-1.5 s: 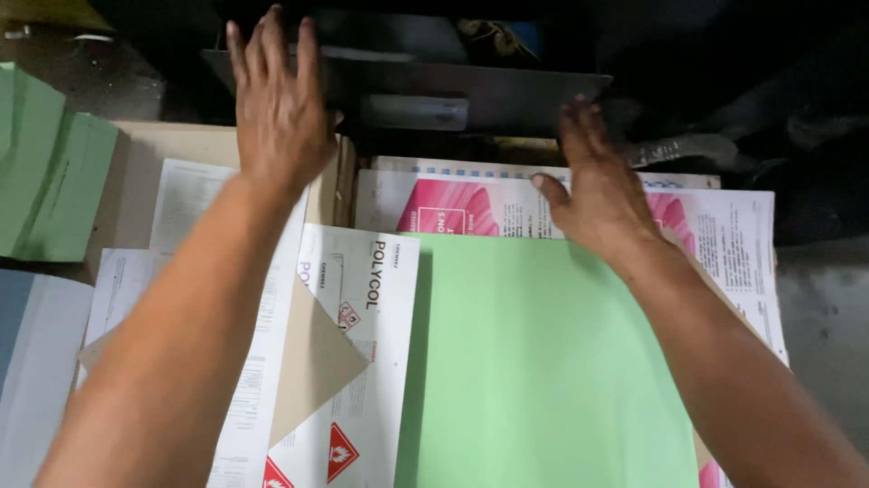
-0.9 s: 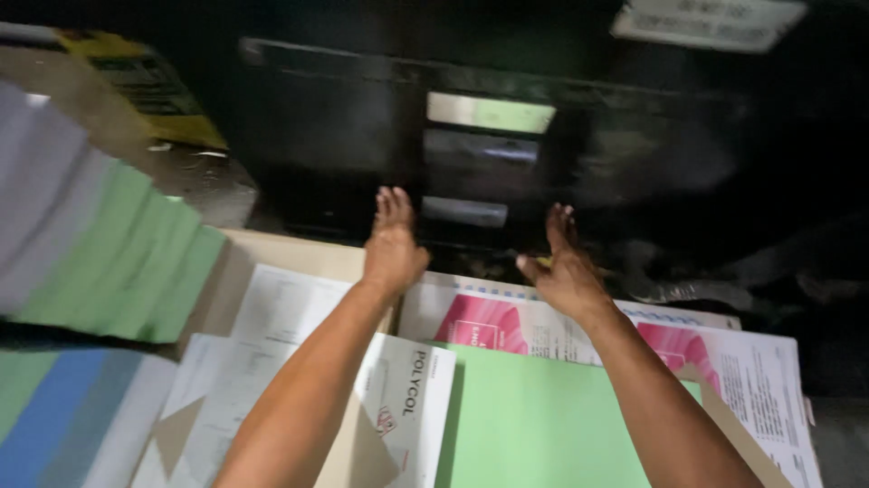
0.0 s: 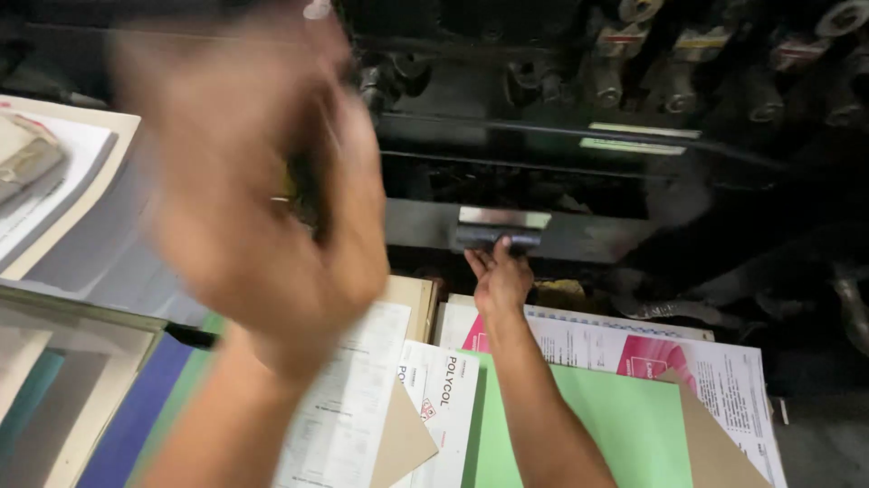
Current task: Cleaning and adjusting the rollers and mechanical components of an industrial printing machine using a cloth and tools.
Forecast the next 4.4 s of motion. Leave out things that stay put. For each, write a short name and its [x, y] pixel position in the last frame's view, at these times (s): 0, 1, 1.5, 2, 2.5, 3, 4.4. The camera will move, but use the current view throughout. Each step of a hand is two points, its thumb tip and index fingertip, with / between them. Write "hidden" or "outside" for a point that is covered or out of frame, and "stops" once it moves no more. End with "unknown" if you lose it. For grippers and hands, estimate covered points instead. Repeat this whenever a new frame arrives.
black metal drawer of tools and spare parts: [500, 221] [505, 236] stops
long curved metal strip: hidden [501, 228] [501, 228] [501, 228] [503, 209] [538, 198] [550, 190]
left hand: [344, 126]/[329, 82] [406, 266]/[375, 243] [406, 267]/[378, 243] [411, 272]/[382, 249] [416, 267]/[386, 248] [414, 273]/[386, 252] [416, 276]/[389, 259]
right hand: [503, 243]/[504, 245] [513, 290]/[505, 291] [575, 327]/[568, 329] [549, 264]/[565, 241] [578, 224]/[592, 213] [590, 223]/[594, 215] [503, 287]/[490, 256]

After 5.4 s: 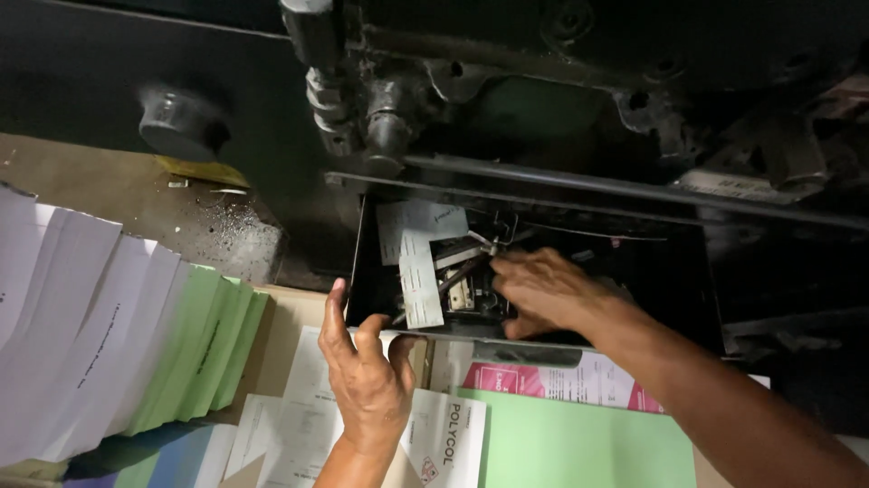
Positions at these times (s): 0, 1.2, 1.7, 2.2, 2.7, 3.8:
T-shaped slotted metal plate: [417, 253] [417, 253] [417, 253] [405, 223] [445, 253] [469, 272]
left hand: [406, 331]/[382, 314] [407, 330]/[382, 312] [418, 323]/[382, 304] [417, 321]/[380, 302] [417, 321]/[383, 302] [401, 318]/[335, 289]
right hand: [509, 332]/[505, 284] [504, 271]/[495, 253] [475, 263]/[468, 237] [403, 287]/[413, 219] [505, 282]/[451, 253] [613, 329]/[602, 340]

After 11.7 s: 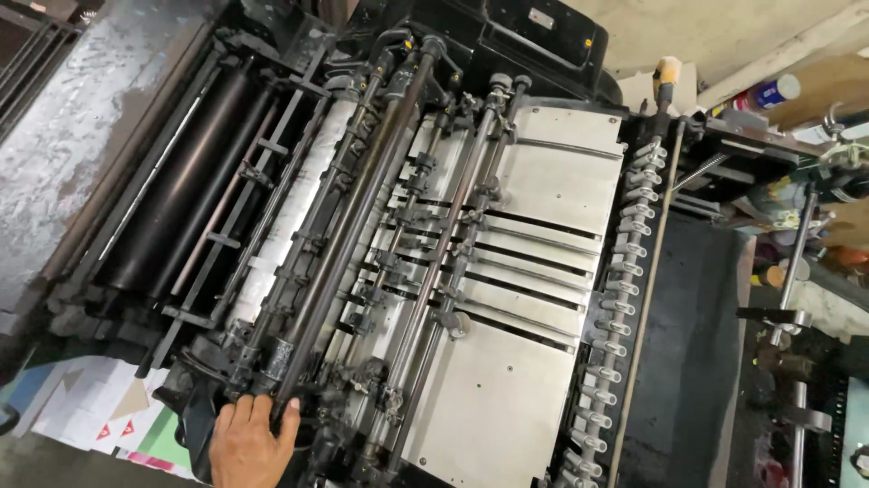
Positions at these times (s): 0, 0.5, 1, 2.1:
left hand: [292, 400]/[270, 412] [352, 307]/[314, 281] [367, 270]/[327, 234] [349, 265]/[312, 236]

